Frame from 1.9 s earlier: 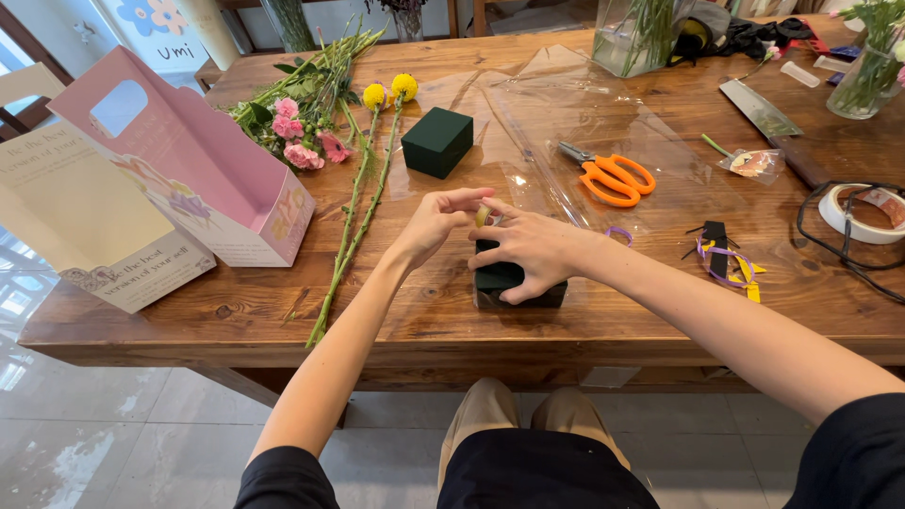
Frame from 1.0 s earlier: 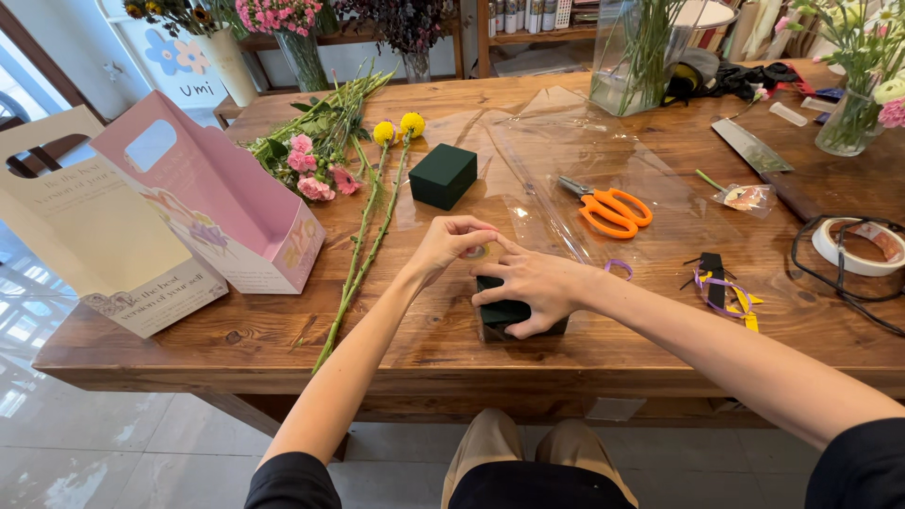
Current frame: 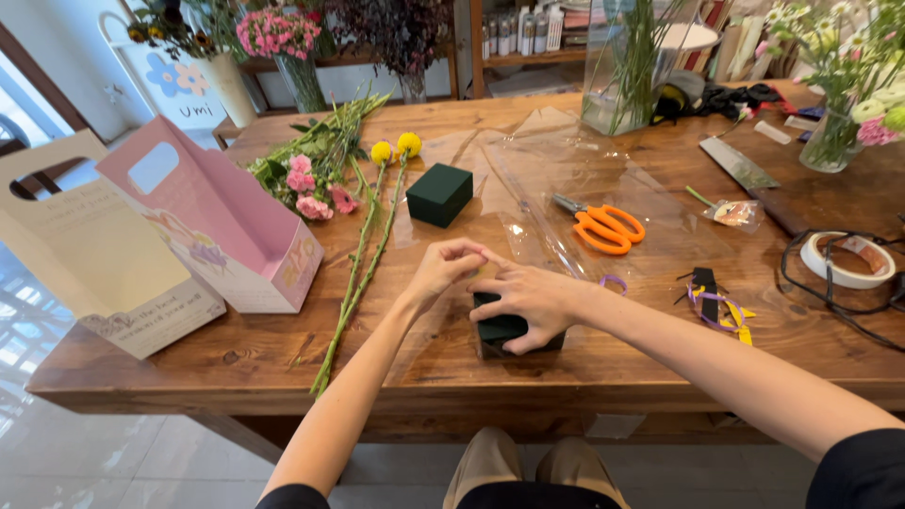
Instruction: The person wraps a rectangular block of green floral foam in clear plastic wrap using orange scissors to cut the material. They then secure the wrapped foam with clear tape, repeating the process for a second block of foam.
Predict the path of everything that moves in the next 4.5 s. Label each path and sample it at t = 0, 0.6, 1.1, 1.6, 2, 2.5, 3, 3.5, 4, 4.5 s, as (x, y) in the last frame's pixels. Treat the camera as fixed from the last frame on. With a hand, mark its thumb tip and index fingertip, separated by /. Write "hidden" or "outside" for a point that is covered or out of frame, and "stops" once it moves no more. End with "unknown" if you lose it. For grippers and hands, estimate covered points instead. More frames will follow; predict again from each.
green foam block in clear wrap: (518, 327) (519, 324) (519, 324) (518, 324) (517, 325) (519, 326) (520, 327) (515, 335) (513, 328) (505, 311)
small clear tape roll: (474, 266) (472, 319) (471, 368) (458, 359) (447, 353) (434, 344) (463, 301) (464, 311) (464, 320) (464, 320)
left hand: (485, 260)/(491, 250) (443, 259)/(447, 253) (485, 361)/(481, 361) (500, 351)/(495, 357) (503, 349)/(492, 354) (445, 350)/(445, 330) (453, 300)/(469, 284) (553, 286)/(545, 262) (533, 244)/(532, 237) (477, 255)/(480, 258)
right hand: (507, 347)/(465, 323) (509, 348)/(474, 323) (508, 347)/(468, 322) (512, 349)/(469, 319) (516, 349)/(475, 318) (520, 350)/(478, 320) (519, 352)/(477, 321) (505, 361)/(479, 325) (520, 349)/(470, 327) (574, 328)/(511, 341)

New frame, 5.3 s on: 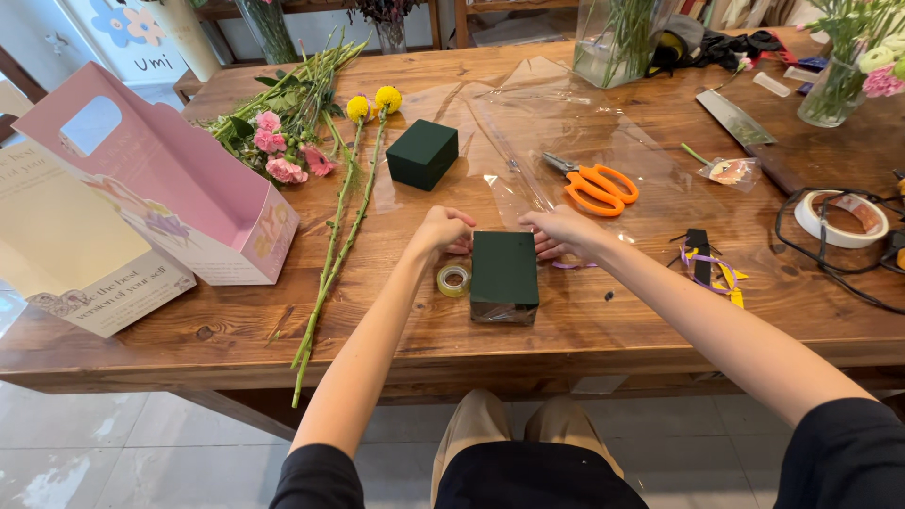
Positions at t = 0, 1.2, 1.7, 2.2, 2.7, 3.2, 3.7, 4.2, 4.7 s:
green foam block in clear wrap: (503, 274) (504, 282) (503, 283) (507, 282) (507, 285) (512, 302) (516, 308) stops
small clear tape roll: (454, 280) (454, 280) (454, 280) (454, 280) (454, 280) (454, 280) (454, 280) (467, 341) (414, 293)
purple ribbon loop: (568, 264) (568, 264) (568, 264) (591, 259) stops
left hand: (471, 235)/(474, 223) (472, 246)/(471, 210) (479, 242)/(483, 223) (471, 240)/(488, 229) (471, 250)/(487, 237) (466, 289)/(470, 266) (469, 284)/(452, 263) (468, 361)/(464, 345) (428, 312)/(412, 304)
right hand: (517, 222)/(532, 234) (516, 191)/(490, 222) (514, 196)/(492, 224) (591, 204)/(590, 196) (540, 229)/(518, 242) (464, 227)/(478, 274) (475, 305)/(482, 270) (481, 319)/(475, 285) (496, 335)/(475, 304)

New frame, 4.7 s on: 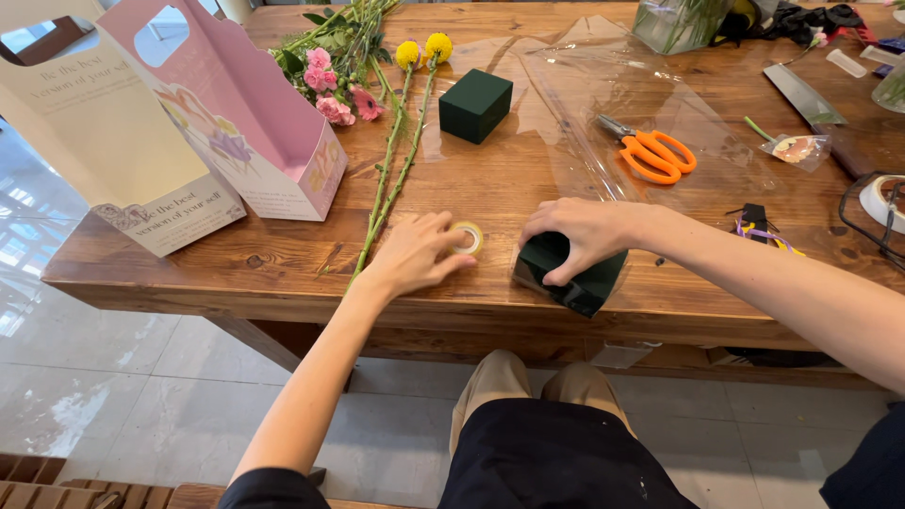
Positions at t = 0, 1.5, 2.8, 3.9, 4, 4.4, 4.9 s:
green foam block in clear wrap: (571, 266) (578, 247) (591, 245) (593, 241) stops
small clear tape roll: (465, 238) (511, 248) (519, 249) (526, 271) (527, 272) (528, 275) (521, 259)
left hand: (477, 258)/(458, 251) (536, 266)/(511, 258) (522, 256)/(527, 248) (539, 268)/(533, 270) (540, 267)/(534, 268) (546, 274)/(544, 273) (532, 265)/(532, 255)
right hand: (546, 285)/(524, 255) (550, 290)/(529, 245) (550, 266)/(542, 243) (546, 264)/(549, 257) (547, 264)/(548, 256) (557, 267)/(554, 257) (557, 266)/(557, 259)

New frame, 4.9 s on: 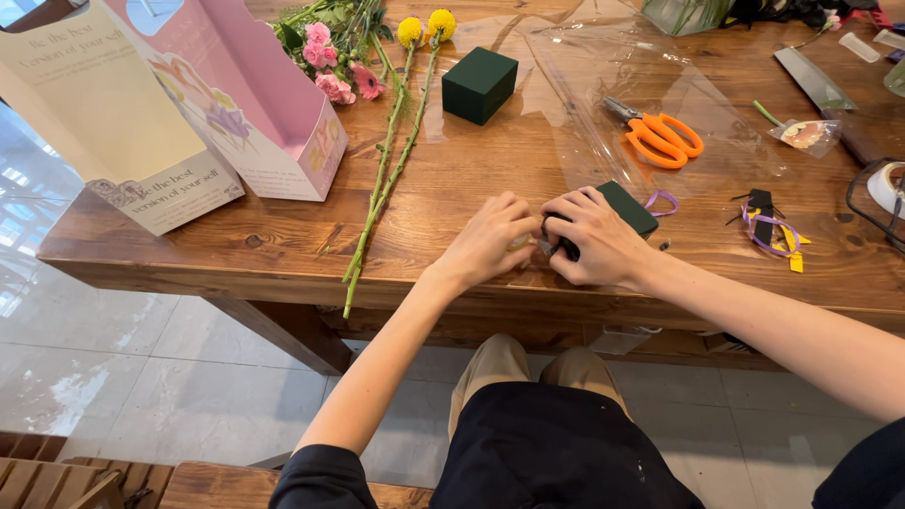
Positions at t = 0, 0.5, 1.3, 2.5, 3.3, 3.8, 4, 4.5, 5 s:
small clear tape roll: (522, 243) (527, 241) (535, 236) (515, 229) (530, 225) (563, 283) (546, 279) (516, 223) (569, 250)
left hand: (533, 249)/(534, 239) (546, 240)/(538, 233) (563, 267)/(589, 179) (537, 250)/(508, 234) (542, 254)/(531, 243) (595, 290)/(565, 293) (571, 287)/(551, 291) (541, 251)/(511, 229) (606, 259)/(556, 260)
right hand: (558, 251)/(558, 243) (558, 249)/(561, 245) (594, 292)/(667, 225) (598, 294)/(682, 203) (625, 285)/(673, 172) (573, 293)/(668, 199) (577, 292)/(659, 184) (585, 291)/(645, 177) (585, 274)/(671, 177)

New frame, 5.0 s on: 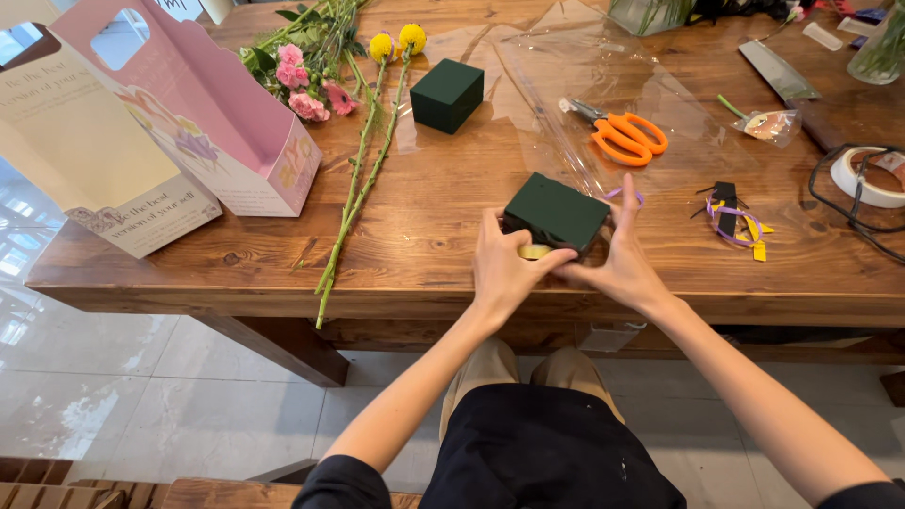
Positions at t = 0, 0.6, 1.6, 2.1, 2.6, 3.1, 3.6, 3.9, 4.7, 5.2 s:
green foam block in clear wrap: (556, 216) (556, 221) (557, 217) (559, 216) (560, 215) (568, 221) (559, 233) (547, 230) (550, 246) (542, 227)
small clear tape roll: (534, 252) (456, 211) (497, 225) (491, 239) (495, 227) (506, 237) (502, 213) (505, 240) (483, 241) (513, 273)
left hand: (570, 258)/(523, 262) (482, 219)/(449, 219) (533, 241)/(491, 240) (516, 250)/(484, 256) (516, 235)/(486, 245) (534, 257)/(500, 249) (537, 243)/(510, 224) (541, 255)/(495, 256) (504, 266)/(484, 247) (547, 283)/(502, 286)
right hand: (552, 274)/(627, 175) (563, 273)/(606, 190) (521, 265)/(635, 179) (536, 263)/(629, 169) (532, 262)/(630, 168) (555, 264)/(627, 160) (567, 283)/(598, 159) (581, 281)/(624, 162) (576, 293)/(581, 173) (525, 282)/(597, 169)

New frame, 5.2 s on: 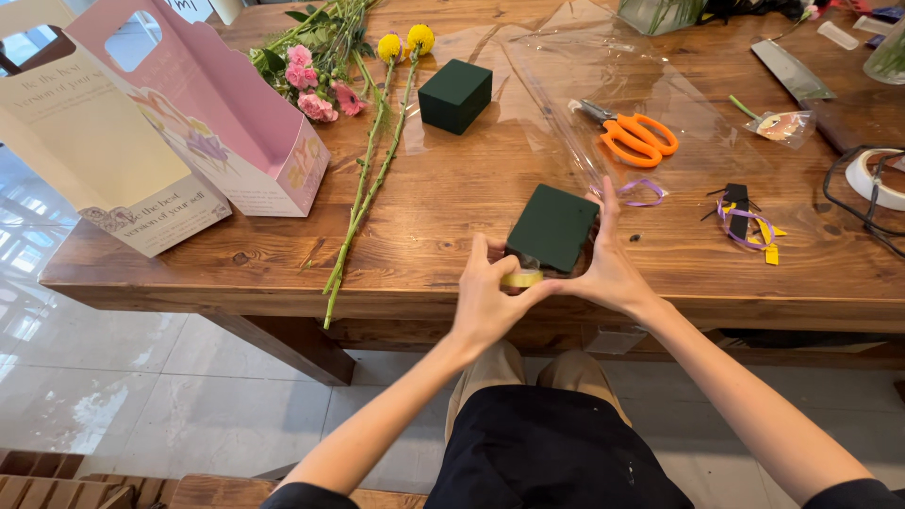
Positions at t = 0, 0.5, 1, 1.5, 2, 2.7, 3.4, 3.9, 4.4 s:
green foam block in clear wrap: (552, 230) (551, 233) (542, 207) (535, 197) (540, 228) (559, 237) (559, 243) (569, 232) (572, 224)
small clear tape roll: (522, 277) (483, 234) (507, 240) (477, 227) (463, 201) (536, 288) (504, 232) (527, 268) (491, 226)
left hand: (556, 287)/(510, 290) (500, 250)/(478, 241) (522, 254)/(500, 246) (488, 237)/(470, 235) (485, 223)/(458, 206) (559, 300)/(523, 294) (523, 254)/(501, 239) (558, 276)/(518, 278) (507, 240)/(485, 238)
right hand: (534, 286)/(608, 172) (548, 286)/(592, 168) (572, 245)/(590, 148) (518, 241)/(591, 152) (544, 277)/(585, 172) (547, 301)/(610, 179) (575, 295)/(597, 175) (569, 280)/(640, 180) (586, 245)/(622, 169)

